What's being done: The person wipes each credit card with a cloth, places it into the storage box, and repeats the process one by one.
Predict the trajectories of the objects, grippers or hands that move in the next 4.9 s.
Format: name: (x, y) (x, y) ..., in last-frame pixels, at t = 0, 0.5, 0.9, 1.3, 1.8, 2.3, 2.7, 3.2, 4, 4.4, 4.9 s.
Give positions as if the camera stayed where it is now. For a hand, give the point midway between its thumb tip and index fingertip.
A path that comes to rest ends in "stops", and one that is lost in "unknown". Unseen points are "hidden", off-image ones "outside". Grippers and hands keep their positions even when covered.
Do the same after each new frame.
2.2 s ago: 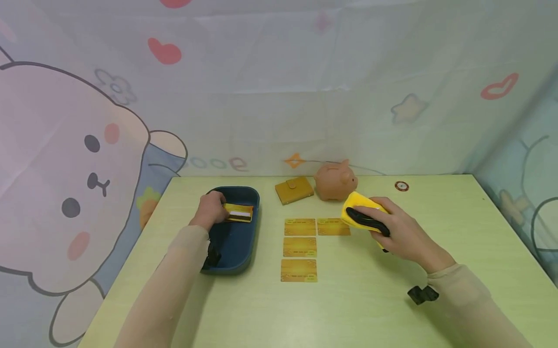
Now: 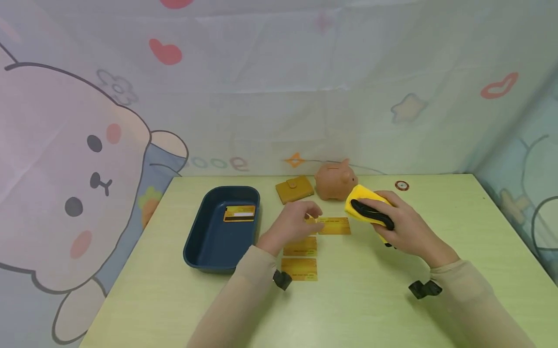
yellow cleaning cloth pad with black handle: (368, 208) (367, 208) (366, 208) (366, 209) (365, 209) (366, 209) (365, 209) (365, 209) (349, 209) (336, 215) (333, 217)
gold credit card: (335, 225) (335, 225) (335, 225) (334, 226) (336, 226) (336, 226) (335, 223) (333, 222) (329, 222) (323, 221) (315, 220)
right hand: (359, 211) (358, 211) (358, 212) (358, 213) (357, 213) (358, 213) (357, 213) (356, 213) (343, 214) (332, 218) (328, 222)

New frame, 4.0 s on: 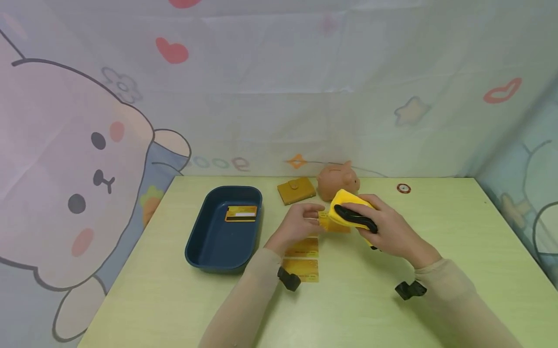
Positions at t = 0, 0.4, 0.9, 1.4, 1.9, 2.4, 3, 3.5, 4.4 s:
yellow cleaning cloth pad with black handle: (351, 211) (338, 216) (334, 219) (334, 216) (341, 218) (348, 219) (354, 222) (359, 220) (365, 210)
gold credit card: (331, 223) (325, 222) (317, 221) (309, 220) (317, 215) (323, 217) (324, 218) (324, 219) (324, 224)
right hand: (345, 215) (334, 220) (330, 223) (329, 222) (335, 224) (342, 225) (346, 228) (353, 223) (358, 215)

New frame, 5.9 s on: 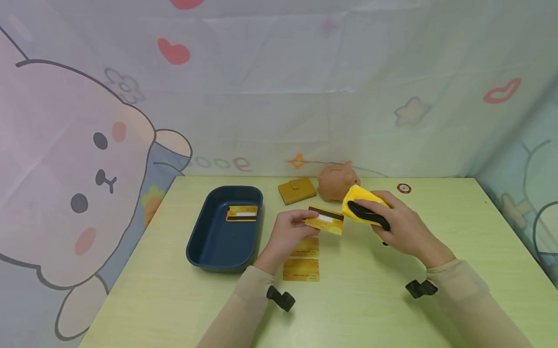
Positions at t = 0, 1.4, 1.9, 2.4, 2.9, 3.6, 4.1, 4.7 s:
yellow cleaning cloth pad with black handle: (365, 207) (336, 214) (334, 212) (340, 214) (347, 214) (352, 207) (355, 207) (357, 208)
gold credit card: (325, 220) (310, 216) (312, 213) (314, 210) (316, 212) (313, 212) (305, 216) (267, 206)
left hand: (314, 219) (321, 211) (317, 207) (313, 207) (308, 205) (302, 205) (292, 207) (256, 198)
right hand: (357, 212) (329, 220) (329, 219) (334, 221) (341, 219) (346, 213) stops

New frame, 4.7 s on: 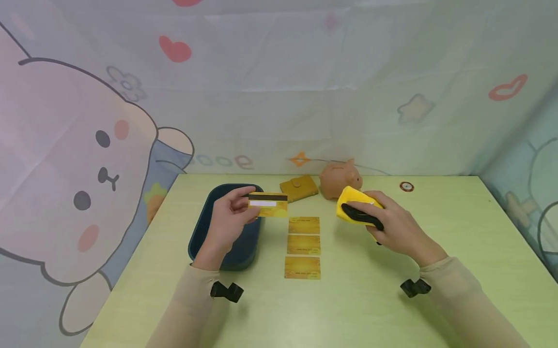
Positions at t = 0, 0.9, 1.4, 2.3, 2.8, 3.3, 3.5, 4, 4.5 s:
gold credit card: (269, 204) (231, 219) (234, 230) (238, 228) stops
left hand: (257, 196) (227, 209) (229, 219) (233, 224) (235, 225) (238, 215) (246, 210) (282, 225) (305, 249)

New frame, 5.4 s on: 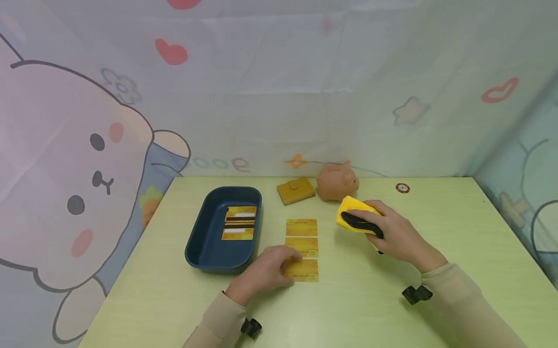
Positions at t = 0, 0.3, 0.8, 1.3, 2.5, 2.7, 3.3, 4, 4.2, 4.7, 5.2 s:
yellow cleaning cloth pad with black handle: (358, 216) (358, 215) (355, 215) (355, 215) (356, 217) (356, 218) (355, 218) (333, 226) (325, 233) (322, 234) (328, 231)
gold credit card: (302, 271) (301, 270) (304, 275) (306, 275) (311, 273) (312, 266) (318, 257) (321, 245) (318, 242) (311, 236) (303, 230)
left hand: (294, 265) (293, 264) (296, 269) (297, 269) (302, 262) (303, 257) (303, 243) (309, 233) (312, 232) (311, 230) (307, 227)
right hand: (351, 221) (350, 220) (349, 221) (348, 221) (349, 222) (349, 222) (348, 222) (327, 229) (320, 235) (317, 237) (325, 235)

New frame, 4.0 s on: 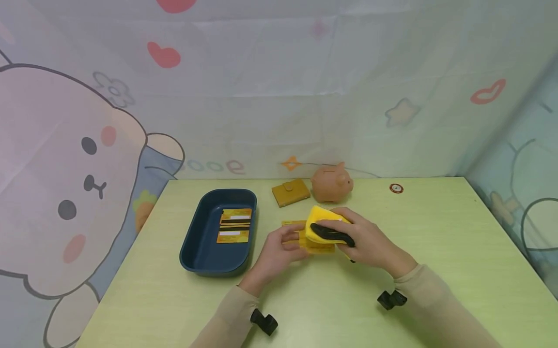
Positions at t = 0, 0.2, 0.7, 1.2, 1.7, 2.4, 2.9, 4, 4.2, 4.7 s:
yellow cleaning cloth pad with black handle: (328, 227) (320, 234) (317, 235) (323, 232) (331, 231) (344, 231) (352, 221) stops
gold credit card: (316, 246) (314, 243) (306, 238) (298, 232) (303, 232) (306, 231) (306, 231) (312, 230) stops
left hand: (304, 235) (307, 233) (306, 231) (302, 228) (298, 228) (294, 225) (293, 225) (298, 232) stops
right hand: (322, 230) (315, 236) (312, 238) (320, 236) (327, 235) (338, 234) (347, 226) stops

